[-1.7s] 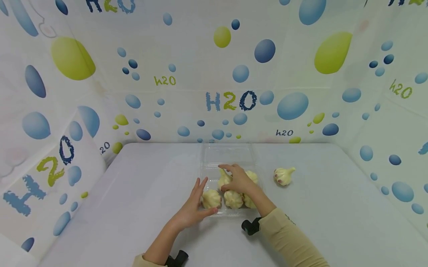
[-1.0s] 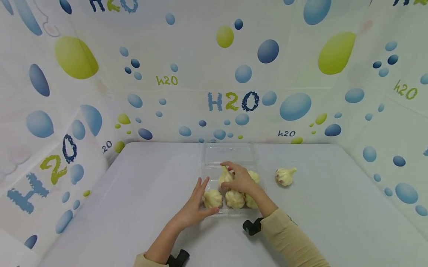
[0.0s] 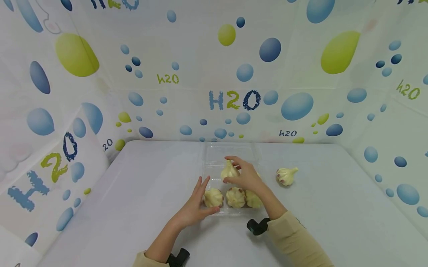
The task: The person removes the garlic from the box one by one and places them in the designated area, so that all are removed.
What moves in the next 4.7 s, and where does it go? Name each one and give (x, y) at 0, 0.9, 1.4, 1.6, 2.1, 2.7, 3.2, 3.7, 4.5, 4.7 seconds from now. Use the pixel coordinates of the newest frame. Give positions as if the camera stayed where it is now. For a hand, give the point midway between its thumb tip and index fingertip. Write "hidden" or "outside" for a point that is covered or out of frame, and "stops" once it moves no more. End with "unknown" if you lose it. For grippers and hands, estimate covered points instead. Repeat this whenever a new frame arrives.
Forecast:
white garlic bulb: (230, 172) (240, 172) (248, 171) (249, 171) (255, 168) (266, 164) (276, 162) (285, 161) (299, 160) (303, 161)
right hand: (219, 169) (229, 167) (237, 166) (240, 165) (247, 162) (258, 158) (270, 156) (279, 154) (294, 154) (298, 153)

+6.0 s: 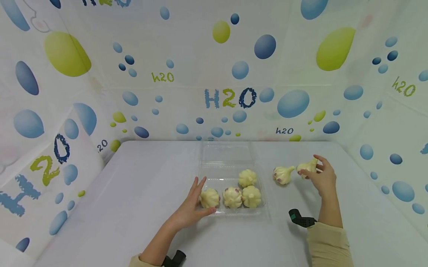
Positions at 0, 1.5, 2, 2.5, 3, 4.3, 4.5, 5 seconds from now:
white garlic bulb: (307, 169) (300, 173) stops
right hand: (304, 162) (296, 167) (295, 165) (296, 164) (302, 161) (282, 157) (277, 159) (264, 161)

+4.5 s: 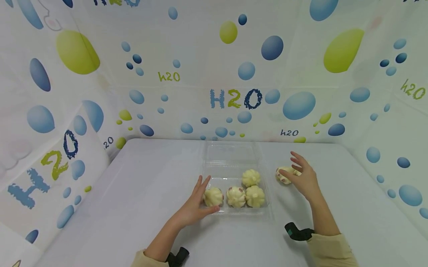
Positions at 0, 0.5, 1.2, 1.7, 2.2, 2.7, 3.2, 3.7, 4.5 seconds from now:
right hand: (281, 160) (269, 162) (255, 166) (247, 170) (243, 172) (238, 174) (237, 176) stops

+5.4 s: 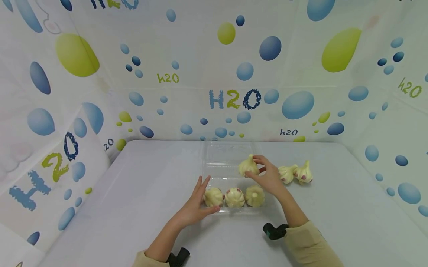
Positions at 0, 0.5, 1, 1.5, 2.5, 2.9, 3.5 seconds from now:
white garlic bulb: (249, 168) (257, 162) (269, 159) (283, 158) (305, 156) (312, 156) (320, 159)
right hand: (243, 165) (253, 158) (266, 154) (281, 152) (305, 149) (311, 149) (319, 151)

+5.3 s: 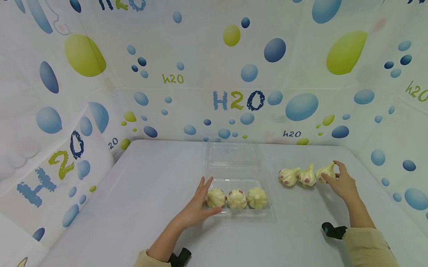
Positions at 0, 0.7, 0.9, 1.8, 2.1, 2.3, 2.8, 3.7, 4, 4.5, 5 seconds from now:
right hand: (324, 167) (322, 170) (321, 170) (321, 169) (323, 167) (325, 167) (327, 165) (319, 160) (313, 158) (303, 159) (290, 160)

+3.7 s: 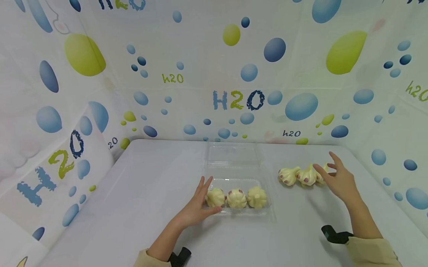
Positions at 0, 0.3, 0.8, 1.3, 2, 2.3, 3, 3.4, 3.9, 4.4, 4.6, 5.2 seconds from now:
right hand: (318, 159) (313, 158) (303, 159) (290, 160) (270, 164) (262, 164) (243, 167) (234, 170) (222, 174) (214, 181) (210, 184) (206, 195)

